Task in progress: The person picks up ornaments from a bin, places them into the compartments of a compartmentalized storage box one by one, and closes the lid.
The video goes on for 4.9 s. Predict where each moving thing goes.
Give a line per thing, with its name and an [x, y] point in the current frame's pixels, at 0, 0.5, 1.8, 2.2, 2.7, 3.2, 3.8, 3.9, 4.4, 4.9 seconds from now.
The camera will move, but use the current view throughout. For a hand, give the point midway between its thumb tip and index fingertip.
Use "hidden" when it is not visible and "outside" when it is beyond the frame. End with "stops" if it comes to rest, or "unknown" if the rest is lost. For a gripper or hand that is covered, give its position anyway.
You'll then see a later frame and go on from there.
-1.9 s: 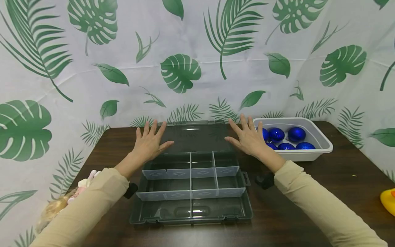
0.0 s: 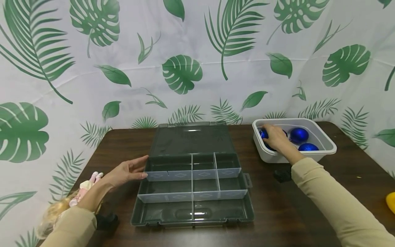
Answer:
blue ball ornament: [264, 134] [268, 130] [181, 159] [182, 164] [174, 166] stops
blue ball ornament: [273, 147] [273, 147] [273, 147] [273, 147] [273, 147] [273, 147] [271, 147] [271, 147] [273, 143] [259, 131]
right hand: [264, 133] [268, 127] [179, 159] [180, 163] [188, 156] [260, 132] [270, 146] [271, 147] [274, 139] [263, 127]

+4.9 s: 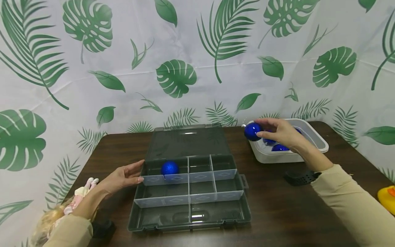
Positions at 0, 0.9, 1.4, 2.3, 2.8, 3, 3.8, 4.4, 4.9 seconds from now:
blue ball ornament: [253, 132] [202, 161] [200, 166] stops
blue ball ornament: [269, 141] [269, 141] [269, 141] [269, 141] [271, 136] [272, 136] [271, 140] [250, 132] [229, 154]
right hand: [257, 128] [204, 157] [203, 162] [261, 125] [271, 131] [271, 132] [273, 134] [253, 130] [231, 152]

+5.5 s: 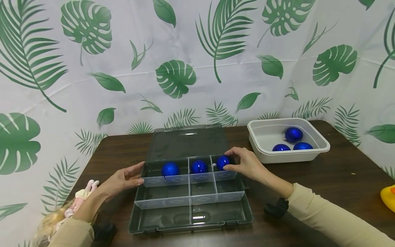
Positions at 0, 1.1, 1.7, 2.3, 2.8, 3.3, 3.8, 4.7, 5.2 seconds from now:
blue ball ornament: [281, 148] [281, 148] [279, 148] [275, 141] [248, 132] [190, 168] [178, 185] [170, 190] [170, 190]
right hand: [227, 161] [274, 134] [278, 145] [276, 135] [252, 127] [191, 163] [178, 182] [210, 147] [283, 123]

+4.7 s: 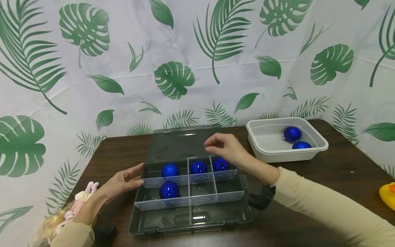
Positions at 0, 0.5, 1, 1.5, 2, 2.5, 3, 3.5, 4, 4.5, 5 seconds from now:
blue ball ornament: [292, 134] [292, 134] [292, 134] [285, 134] [279, 135] [274, 134] [257, 126] [213, 160] [203, 183] [202, 187] [202, 187]
right hand: [209, 148] [282, 122] [295, 125] [289, 129] [282, 131] [276, 131] [260, 125] [217, 158] [207, 180] [213, 173] [270, 134]

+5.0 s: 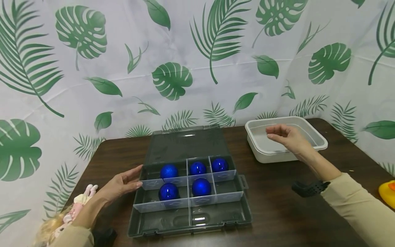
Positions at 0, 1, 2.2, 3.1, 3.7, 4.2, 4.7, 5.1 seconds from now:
blue ball ornament: [299, 145] [301, 145] [285, 145] [241, 152] [226, 181] [224, 183] stops
right hand: [268, 133] [299, 138] [284, 140] [246, 144] [228, 174] [224, 179] [234, 147] [229, 144]

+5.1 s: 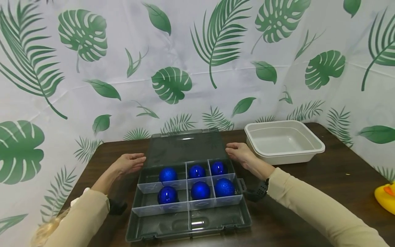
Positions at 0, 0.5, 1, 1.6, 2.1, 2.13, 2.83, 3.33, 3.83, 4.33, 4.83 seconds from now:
blue ball ornament: [168, 176] [168, 176] [168, 176] [168, 176] [169, 155] [169, 153] [171, 143] stops
blue ball ornament: [197, 172] [197, 172] [197, 172] [197, 172] [194, 151] [194, 150] [195, 140] stops
blue ball ornament: [218, 168] [218, 168] [218, 168] [218, 168] [213, 148] [213, 147] [213, 138] stops
blue ball ornament: [167, 196] [167, 196] [167, 196] [167, 196] [169, 170] [169, 168] [170, 155] stops
blue ball ornament: [201, 191] [201, 191] [201, 191] [201, 191] [197, 166] [197, 164] [197, 152] stops
blue ball ornament: [225, 189] [225, 189] [225, 189] [225, 189] [219, 163] [219, 161] [217, 150] stops
gray translucent compartment storage box: [188, 192] [188, 192] [188, 191] [187, 195] [187, 172] [187, 169] [187, 157] stops
left hand: [146, 157] [147, 155] [140, 150] [133, 184] [144, 167] [145, 166] [150, 155] [192, 154] [219, 162] stops
right hand: [228, 147] [228, 145] [231, 142] [243, 172] [233, 158] [232, 156] [228, 148] unknown

